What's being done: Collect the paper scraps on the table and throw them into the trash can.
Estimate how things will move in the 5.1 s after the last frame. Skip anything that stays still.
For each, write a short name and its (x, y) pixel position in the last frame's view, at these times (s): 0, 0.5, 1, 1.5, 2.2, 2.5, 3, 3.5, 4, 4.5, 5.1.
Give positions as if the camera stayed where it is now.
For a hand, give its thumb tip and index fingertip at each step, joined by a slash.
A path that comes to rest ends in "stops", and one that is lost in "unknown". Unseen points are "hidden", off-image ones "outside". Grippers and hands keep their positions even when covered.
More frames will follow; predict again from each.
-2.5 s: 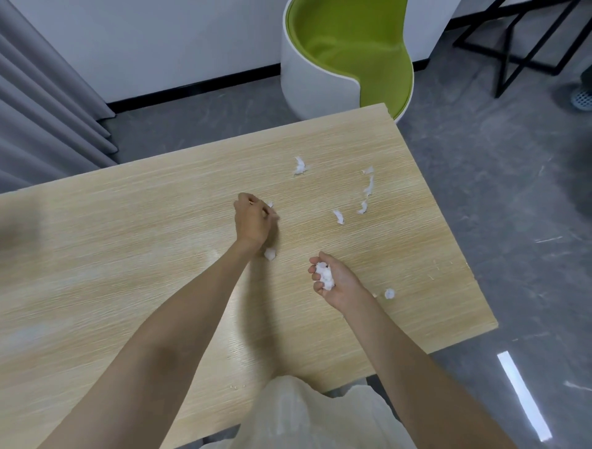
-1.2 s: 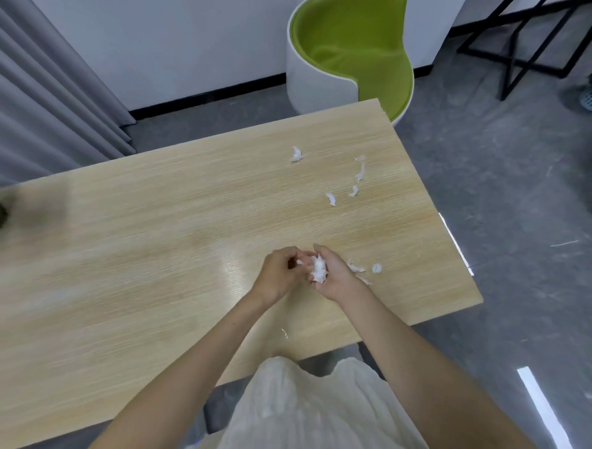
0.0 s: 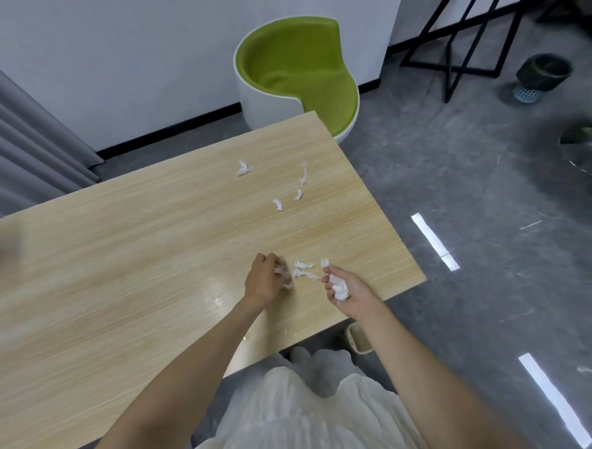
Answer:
wad of white paper scraps: (339, 288) (335, 289) (341, 295) (326, 290) (351, 296) (356, 296) (296, 268) (294, 223) (296, 204) (324, 194) (329, 200)
bent white paper scrap: (242, 169) (242, 169) (242, 169) (242, 169) (242, 169) (242, 169) (242, 169) (242, 169) (242, 168) (303, 163) (304, 175)
twisted white paper scrap: (302, 265) (302, 265) (308, 265) (325, 274) hidden hidden hidden hidden hidden hidden hidden
twisted white paper scrap: (306, 274) (306, 274) (310, 275) (333, 279) hidden hidden hidden hidden hidden hidden hidden
left hand: (284, 275)/(280, 265) (287, 286)/(286, 289) (300, 273)/(303, 261) (320, 278)/(322, 274) (325, 258)/(323, 254) (326, 257)/(327, 259) (293, 257)/(294, 256) (243, 180)/(239, 180) (242, 167)/(240, 173) (302, 165)/(298, 156) (304, 177)/(303, 175)
right hand: (327, 266)/(323, 272) (323, 268)/(320, 273) (332, 272)/(328, 278) (322, 259)/(312, 267) (343, 277)/(341, 279) (347, 276)/(344, 278) (287, 240)/(279, 245) (279, 209)/(278, 213) (277, 195)/(276, 198) (310, 184)/(306, 184) (317, 189)/(313, 189)

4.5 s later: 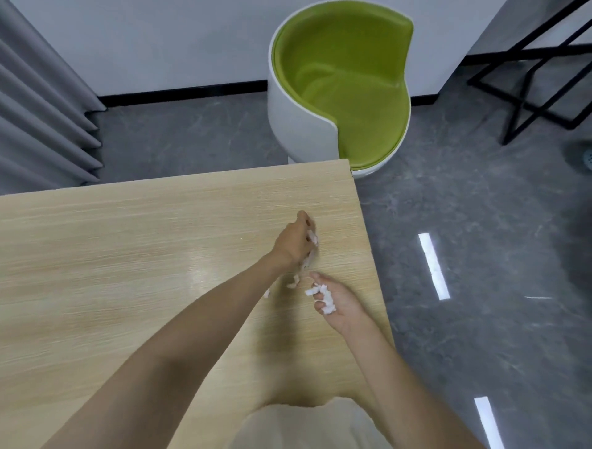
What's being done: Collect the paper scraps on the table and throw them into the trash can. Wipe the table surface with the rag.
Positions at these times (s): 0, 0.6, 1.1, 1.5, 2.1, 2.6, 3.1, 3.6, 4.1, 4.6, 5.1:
wad of white paper scraps: (326, 299) (330, 309) (326, 317) (322, 324) (282, 329) (238, 419) outside outside outside (335, 412) hidden
bent white paper scrap: (313, 238) (309, 254) (275, 257) (268, 282) (254, 310) hidden hidden hidden hidden hidden hidden
small white paper scrap: (294, 281) (294, 281) (277, 276) hidden hidden hidden hidden hidden hidden hidden hidden
left hand: (310, 242)/(309, 228) (309, 258)/(309, 253) (278, 257)/(278, 248) (268, 292)/(266, 280) (267, 315)/(262, 297) (229, 409)/(228, 375) outside outside outside (326, 416)/(333, 412) (322, 415)/(328, 409)
right hand: (312, 277)/(307, 277) (319, 288)/(315, 287) (314, 295)/(311, 297) (309, 302)/(305, 302) (278, 298)/(264, 313) (218, 384)/(210, 393) outside outside outside (339, 401)/(331, 400) (359, 426)/(342, 421)

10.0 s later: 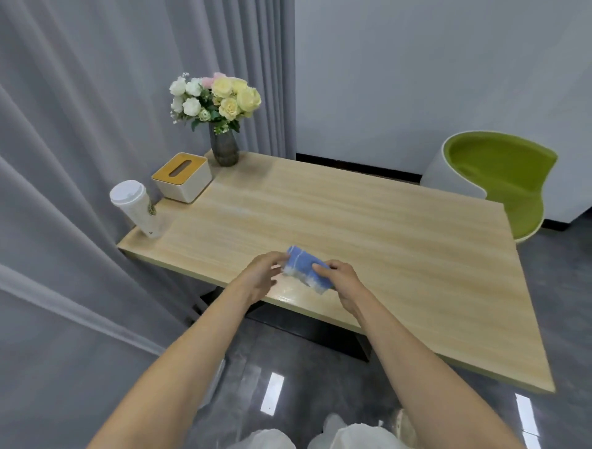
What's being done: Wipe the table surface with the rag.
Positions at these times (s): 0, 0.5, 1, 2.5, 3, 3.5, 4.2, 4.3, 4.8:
blue and white rag: (306, 268) (325, 266) (345, 247) (554, 382) (532, 339) (513, 292) (507, 326) (513, 299) (490, 242)
left hand: (291, 255)/(291, 262) (322, 254)/(327, 261) (347, 235)/(351, 236) (567, 389)/(557, 388) (515, 338)/(526, 336) (497, 295)/(512, 288) (491, 319)/(509, 328) (505, 296)/(513, 300) (492, 244)/(498, 245)
right hand: (311, 268)/(318, 273) (329, 268)/(330, 262) (360, 265)/(358, 258) (509, 371)/(591, 390) (510, 365)/(588, 393) (506, 349)/(572, 372) (500, 325)/(540, 351) (505, 330)/(541, 351) (508, 308)/(540, 316)

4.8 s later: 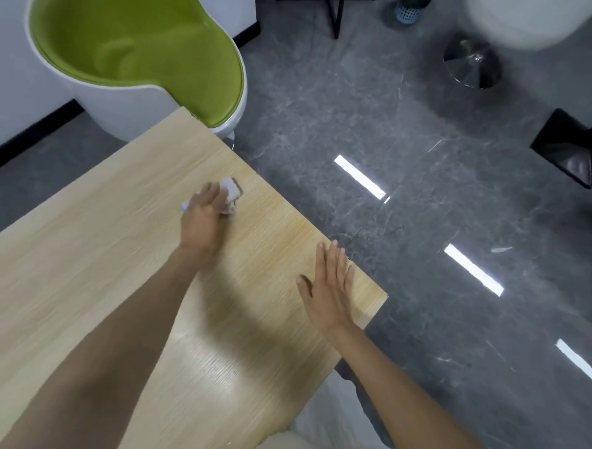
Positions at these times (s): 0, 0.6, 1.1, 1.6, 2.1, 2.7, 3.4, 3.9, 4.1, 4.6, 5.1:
blue and white rag: (218, 196) (298, 229) (271, 209) (229, 163) (175, 126) (225, 149) (192, 137) (181, 161) (150, 145) (185, 180) (219, 199)
left hand: (223, 200)/(228, 189) (298, 238)/(311, 233) (260, 220)/(277, 212) (215, 168)/(231, 153) (176, 137)/(179, 123) (220, 158)/(239, 145) (192, 151)/(209, 137) (171, 171)/(186, 157) (158, 160)/(172, 145) (184, 200)/(198, 180) (204, 215)/(223, 198)
right hand: (303, 274)/(327, 243) (293, 278)/(325, 249) (271, 243)/(298, 217) (229, 224)/(256, 190) (224, 221)/(256, 188) (219, 234)/(254, 188) stops

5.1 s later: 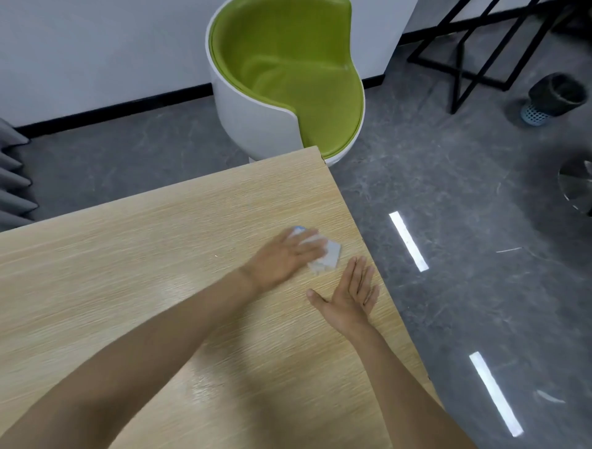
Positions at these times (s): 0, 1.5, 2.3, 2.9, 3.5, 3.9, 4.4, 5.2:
blue and white rag: (317, 250) (313, 287) (307, 287) (391, 408) (347, 362) (384, 426) outside outside
left hand: (297, 258)/(322, 250) (314, 312)/(318, 292) (310, 305)/(318, 283) (367, 421)/(391, 402) (333, 388)/(345, 358) outside/(379, 420) outside/(320, 445) outside
right hand: (303, 289)/(355, 256) (318, 384)/(374, 337) (323, 388)/(376, 341) (416, 437)/(432, 400) (432, 448)/(432, 403) outside/(442, 404) outside/(433, 417) outside/(401, 431)

